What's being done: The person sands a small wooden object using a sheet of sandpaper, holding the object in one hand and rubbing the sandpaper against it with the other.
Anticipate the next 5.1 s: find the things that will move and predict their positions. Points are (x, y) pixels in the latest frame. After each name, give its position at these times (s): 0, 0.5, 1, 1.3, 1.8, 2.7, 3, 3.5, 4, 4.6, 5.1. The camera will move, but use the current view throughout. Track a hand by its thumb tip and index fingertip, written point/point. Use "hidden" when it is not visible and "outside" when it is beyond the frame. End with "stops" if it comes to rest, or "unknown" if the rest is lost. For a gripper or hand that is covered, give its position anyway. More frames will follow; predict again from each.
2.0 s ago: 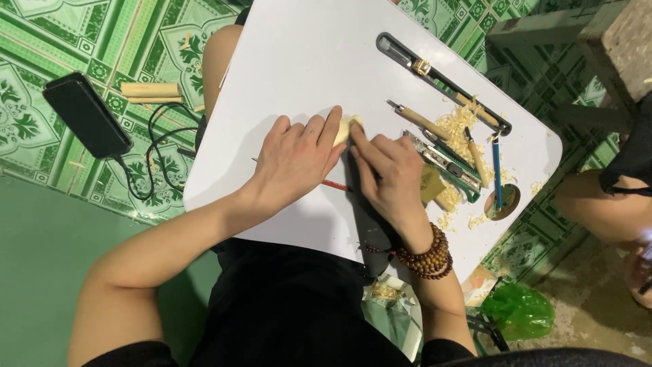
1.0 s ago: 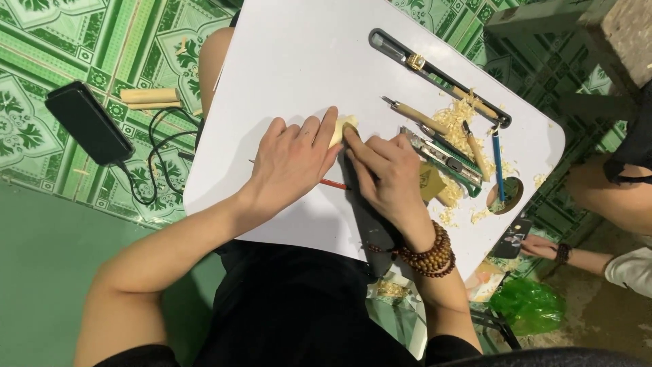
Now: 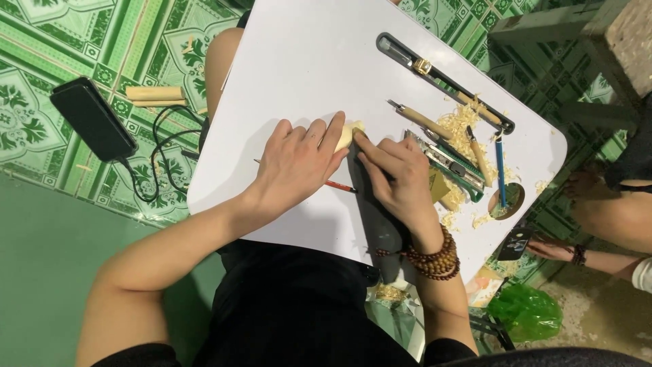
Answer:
left hand: (345, 149)/(340, 119) (346, 148)/(340, 118) (345, 146)/(341, 116) (343, 146)/(339, 115) (344, 146)/(339, 114) (343, 145)/(341, 114) (344, 147)/(341, 115) (344, 147)/(342, 116) (347, 149)/(345, 116) (351, 151)/(349, 123) (348, 150)/(357, 121)
right hand: (363, 153)/(355, 138) (357, 156)/(362, 133) (364, 149)/(361, 131) (360, 151)/(355, 134) (368, 144)/(362, 127) (366, 148)/(361, 130) (366, 149)/(361, 130) (362, 152)/(355, 134) (365, 153)/(358, 135) stops

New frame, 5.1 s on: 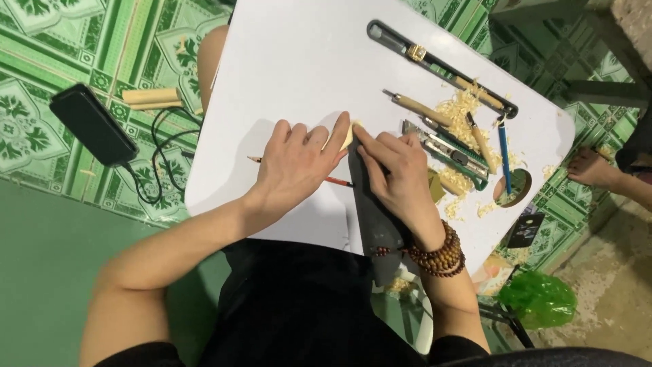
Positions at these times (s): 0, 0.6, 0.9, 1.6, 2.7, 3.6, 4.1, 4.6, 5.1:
right hand: (362, 148)/(353, 130) (369, 144)/(362, 127) (369, 137)/(359, 119) (360, 148)/(351, 133) (368, 154)/(358, 139) (365, 155)/(356, 138) (364, 149)/(354, 133) (375, 163)/(382, 137) (382, 148)/(377, 130)

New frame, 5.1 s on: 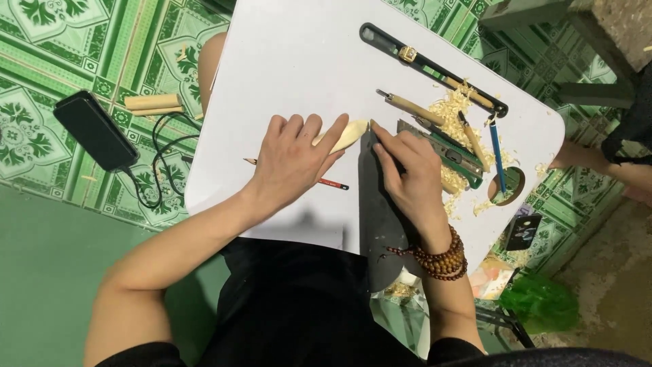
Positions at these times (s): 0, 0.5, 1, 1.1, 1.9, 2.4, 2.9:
small pale wooden piece: (343, 137) (340, 137) (347, 143) (346, 142) (350, 175) hidden hidden
dark sandpaper sheet: (381, 217) (372, 216) (377, 229) (383, 230) (457, 301) (453, 254) (472, 194)
left hand: (342, 146)/(345, 118) (337, 143)/(346, 116) (343, 152)/(343, 122) (342, 151)/(342, 121) (435, 246)/(476, 181) (450, 208)/(439, 184) (442, 152)/(431, 133)
right hand: (378, 143)/(373, 126) (366, 145)/(360, 126) (365, 146)/(359, 127) (370, 149)/(362, 130) (509, 242)/(495, 237) (551, 209)/(532, 176) (525, 169)/(533, 165)

